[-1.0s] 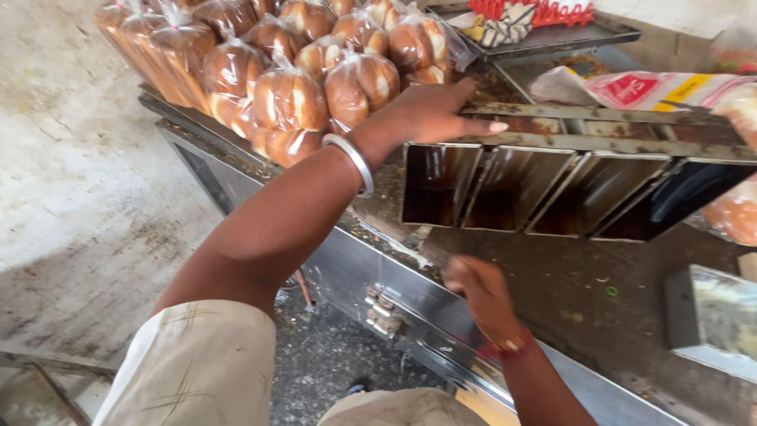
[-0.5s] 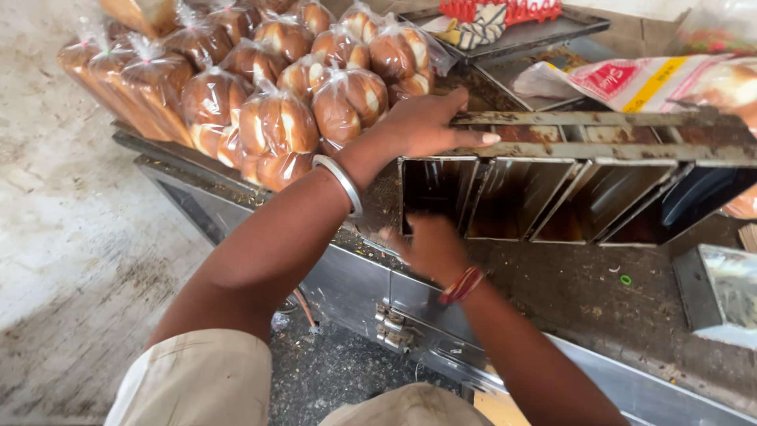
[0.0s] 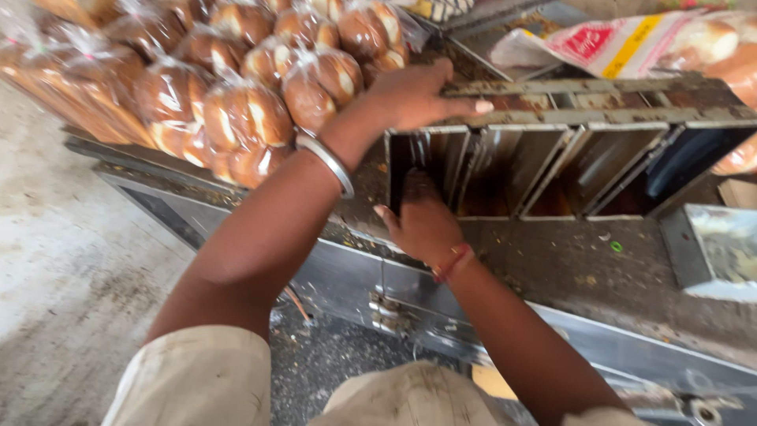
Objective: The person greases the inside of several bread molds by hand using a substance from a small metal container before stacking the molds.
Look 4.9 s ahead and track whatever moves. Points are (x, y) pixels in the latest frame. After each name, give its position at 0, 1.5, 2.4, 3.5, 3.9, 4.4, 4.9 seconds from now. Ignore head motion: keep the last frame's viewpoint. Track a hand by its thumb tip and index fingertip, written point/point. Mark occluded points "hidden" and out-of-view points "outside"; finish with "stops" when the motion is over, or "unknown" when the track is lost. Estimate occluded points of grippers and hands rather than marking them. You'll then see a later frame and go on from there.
four-compartment metal bread mold: (556, 154) (545, 154) (535, 158) (519, 155) (506, 154) (516, 157) (507, 157)
left hand: (480, 113)/(441, 82) (478, 105)/(448, 85) (482, 105)/(448, 83) (480, 102)/(444, 70) (475, 96)/(440, 75) (473, 104)/(444, 82) (461, 96)/(435, 80)
right hand: (378, 210)/(403, 185) (454, 223)/(484, 255) (539, 182)/(542, 164) (598, 219)/(621, 203) (573, 223)/(598, 239) outside outside

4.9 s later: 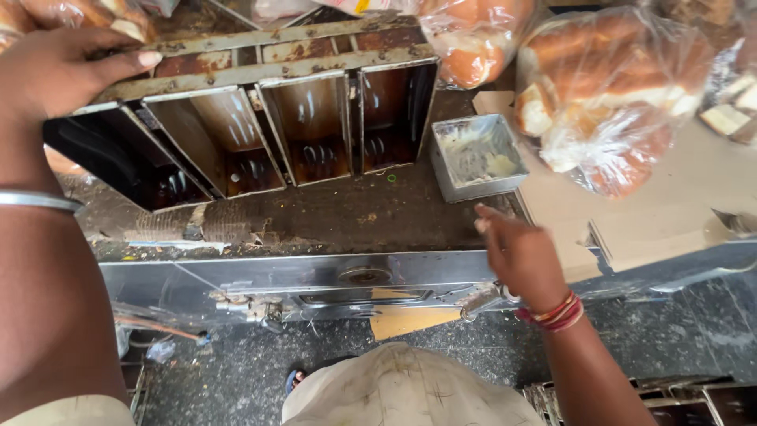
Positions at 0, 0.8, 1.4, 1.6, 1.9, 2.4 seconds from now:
four-compartment metal bread mold: (258, 116) (268, 121) (254, 119) (263, 114) (272, 126) (272, 126)
left hand: (149, 63)/(129, 51) (146, 70)/(133, 62) (140, 67)/(133, 57) (148, 62)/(132, 50) (153, 61)/(119, 26) (240, 125)/(217, 38)
right hand: (488, 225)/(489, 217) (511, 157)/(515, 183) (485, 128)/(489, 150) (469, 142)/(501, 111) (457, 222)/(480, 186) (511, 325)/(480, 275)

